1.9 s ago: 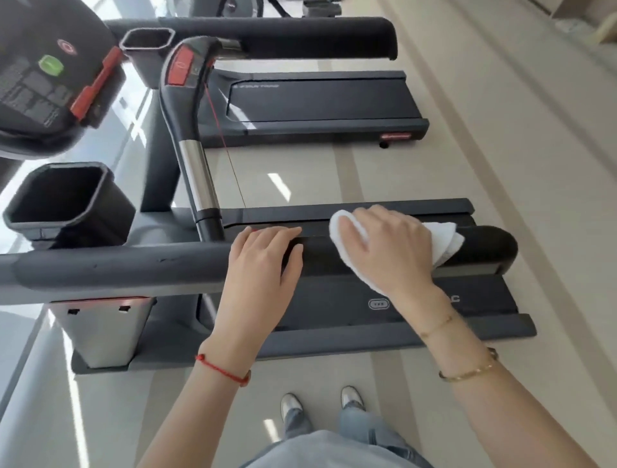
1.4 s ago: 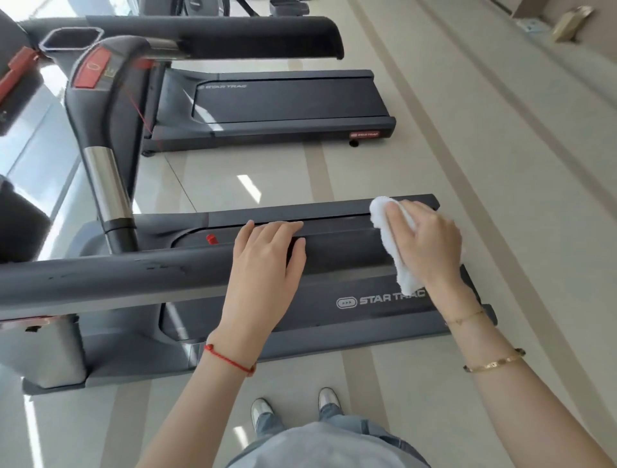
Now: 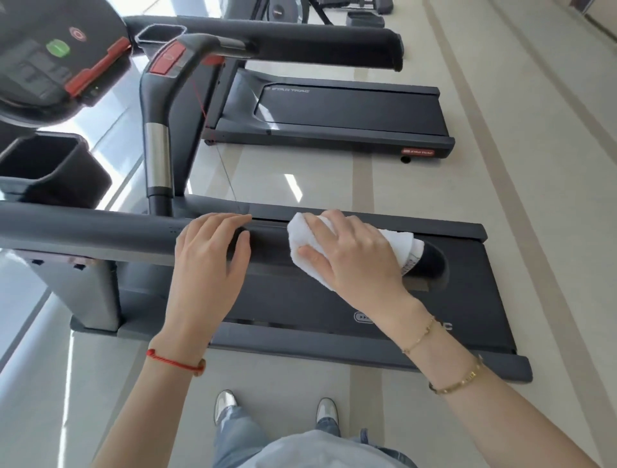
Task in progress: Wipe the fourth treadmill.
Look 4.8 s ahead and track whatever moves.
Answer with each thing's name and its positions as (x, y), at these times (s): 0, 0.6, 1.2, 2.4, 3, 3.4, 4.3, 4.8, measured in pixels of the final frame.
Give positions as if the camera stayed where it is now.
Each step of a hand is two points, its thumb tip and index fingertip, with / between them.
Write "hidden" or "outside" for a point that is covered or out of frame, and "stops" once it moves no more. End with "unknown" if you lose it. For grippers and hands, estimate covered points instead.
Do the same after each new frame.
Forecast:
white cleaning cloth: (347, 250) (137, 220) (93, 224) (139, 227) (244, 240) (362, 253) (440, 264) (420, 258)
left hand: (241, 237)/(246, 221) (42, 205)/(57, 194) (28, 203)/(57, 208) (33, 203)/(58, 203) (148, 215)/(165, 212) (274, 227)/(282, 231) (353, 235)/(357, 237) (353, 235)/(358, 237)
right hand: (307, 239)/(314, 216) (81, 209)/(111, 190) (49, 217)/(76, 192) (108, 194)/(143, 207) (217, 213)/(240, 219) (335, 216)/(356, 240) (432, 229)/(418, 237) (410, 234)/(417, 242)

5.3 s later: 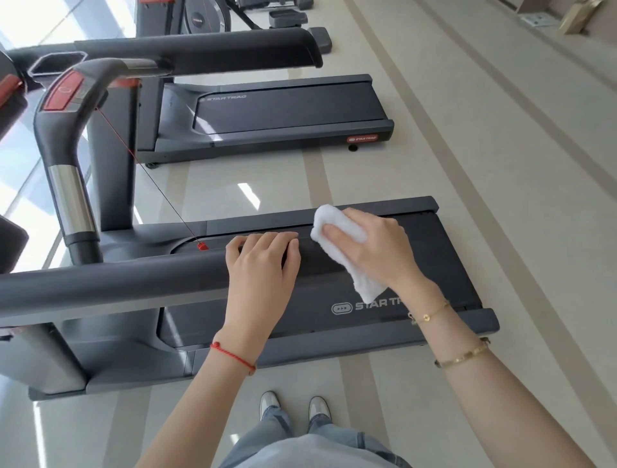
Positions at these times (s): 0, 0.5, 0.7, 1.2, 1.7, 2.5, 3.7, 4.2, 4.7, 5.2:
white cleaning cloth: (347, 251) (349, 255) (377, 250) (350, 248) (281, 255) outside outside outside outside outside
left hand: (285, 242)/(292, 243) (288, 241)/(294, 241) (287, 241)/(293, 240) (286, 241)/(292, 239) (173, 262)/(182, 253) outside outside outside outside outside
right hand: (326, 225)/(340, 235) (330, 231)/(342, 233) (361, 219)/(351, 233) (326, 219)/(340, 239) (236, 252)/(252, 226) outside outside outside outside outside

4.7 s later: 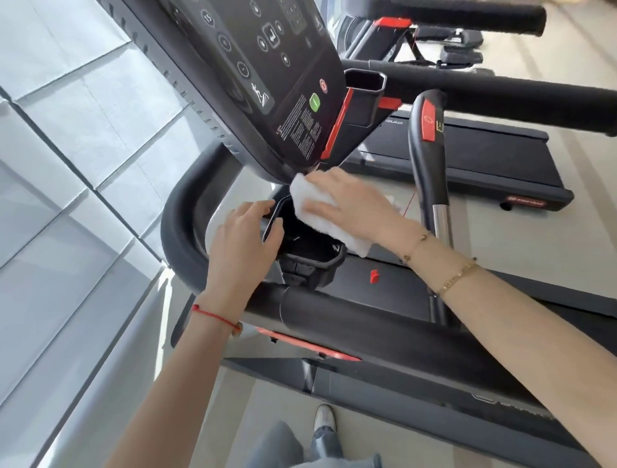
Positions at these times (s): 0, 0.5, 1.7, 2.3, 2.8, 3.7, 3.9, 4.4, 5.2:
white cleaning cloth: (328, 216) (318, 221) (347, 251) (342, 227) (344, 228) (344, 241) (343, 251) (320, 222) (341, 228)
left hand: (278, 217)/(273, 199) (280, 218)/(281, 212) (283, 217)/(284, 198) (279, 225)/(278, 206) (278, 223)/(277, 202) (279, 224)/(278, 196) (280, 224)/(279, 195) (278, 223)/(278, 201) (279, 224)/(279, 202)
right hand: (304, 199)/(306, 178) (298, 202)/(293, 184) (334, 239)/(351, 201) (324, 210)/(313, 187) (330, 211)/(317, 187) (334, 223)/(346, 192) (334, 236)/(347, 198) (312, 208)/(289, 187) (324, 210)/(317, 191)

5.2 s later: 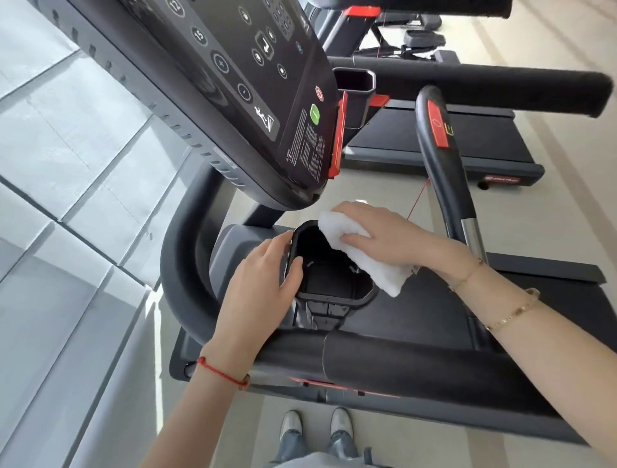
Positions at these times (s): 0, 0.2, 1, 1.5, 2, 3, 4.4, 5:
white cleaning cloth: (362, 251) (370, 259) (364, 261) (333, 247) (357, 252) (370, 258) (352, 258) (364, 263)
left hand: (298, 258)/(292, 232) (298, 258)/(291, 230) (299, 260)/(291, 229) (298, 260)/(291, 242) (297, 262)/(290, 233) (305, 244)/(312, 213) (302, 245)/(305, 229) (303, 242)/(305, 227)
right hand: (342, 234)/(329, 212) (353, 239)/(359, 209) (351, 238)/(348, 206) (318, 238)/(289, 221) (334, 235)/(329, 211) (348, 237)/(358, 215) (336, 237)/(323, 210) (350, 238)/(357, 206)

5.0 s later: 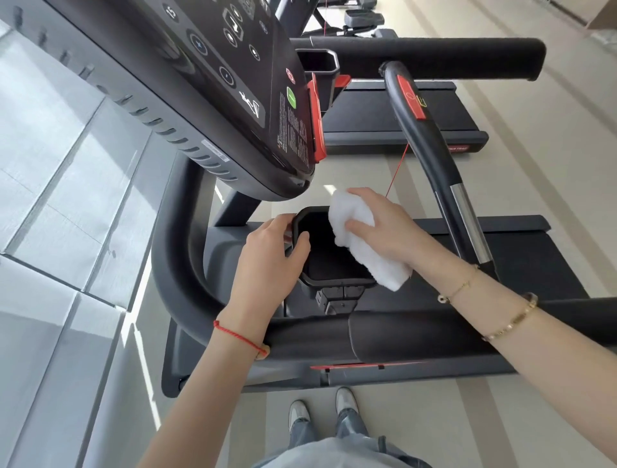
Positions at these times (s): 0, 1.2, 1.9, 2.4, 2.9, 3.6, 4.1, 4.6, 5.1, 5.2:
white cleaning cloth: (363, 241) (331, 235) (400, 273) (384, 283) (381, 279) (371, 232) (349, 236) (339, 235) (369, 252) (364, 238)
left hand: (303, 230)/(300, 214) (301, 245)/(292, 235) (286, 249)/(289, 229) (286, 250)/(294, 237) (287, 251)/(294, 236) (305, 239)/(292, 220) (302, 241)/(290, 221) (302, 241)/(293, 229) (305, 240)/(299, 221) (305, 241)/(298, 224)
right hand: (347, 218)/(348, 186) (307, 222)/(288, 210) (383, 263)/(359, 234) (363, 294)/(370, 281) (357, 296)/(363, 280) (353, 217)/(348, 192) (323, 219)/(310, 197) (313, 219)/(298, 202) (348, 228)/(360, 196) (342, 214)/(346, 191)

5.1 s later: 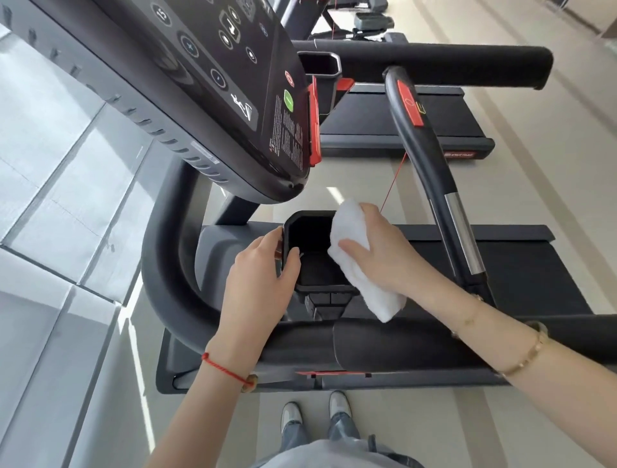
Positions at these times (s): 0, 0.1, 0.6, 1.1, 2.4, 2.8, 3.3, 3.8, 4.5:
white cleaning cloth: (361, 259) (357, 244) (334, 239) (363, 250) (367, 239) (361, 245) (362, 252) (361, 260) (359, 249)
left hand: (295, 245)/(291, 225) (295, 246)/(290, 229) (293, 246)/(289, 239) (290, 248)/(281, 227) (292, 253)/(282, 227) (291, 245)/(281, 221) (292, 246)/(281, 221) (293, 247)/(281, 222) (292, 260)/(283, 231)
right hand: (340, 234)/(354, 202) (334, 220)/(340, 196) (309, 220)/(294, 203) (348, 226)/(337, 200) (346, 220)/(344, 191) (334, 225)/(335, 212) (340, 228)/(344, 204) (341, 237)/(349, 205) (335, 231)/(328, 200)

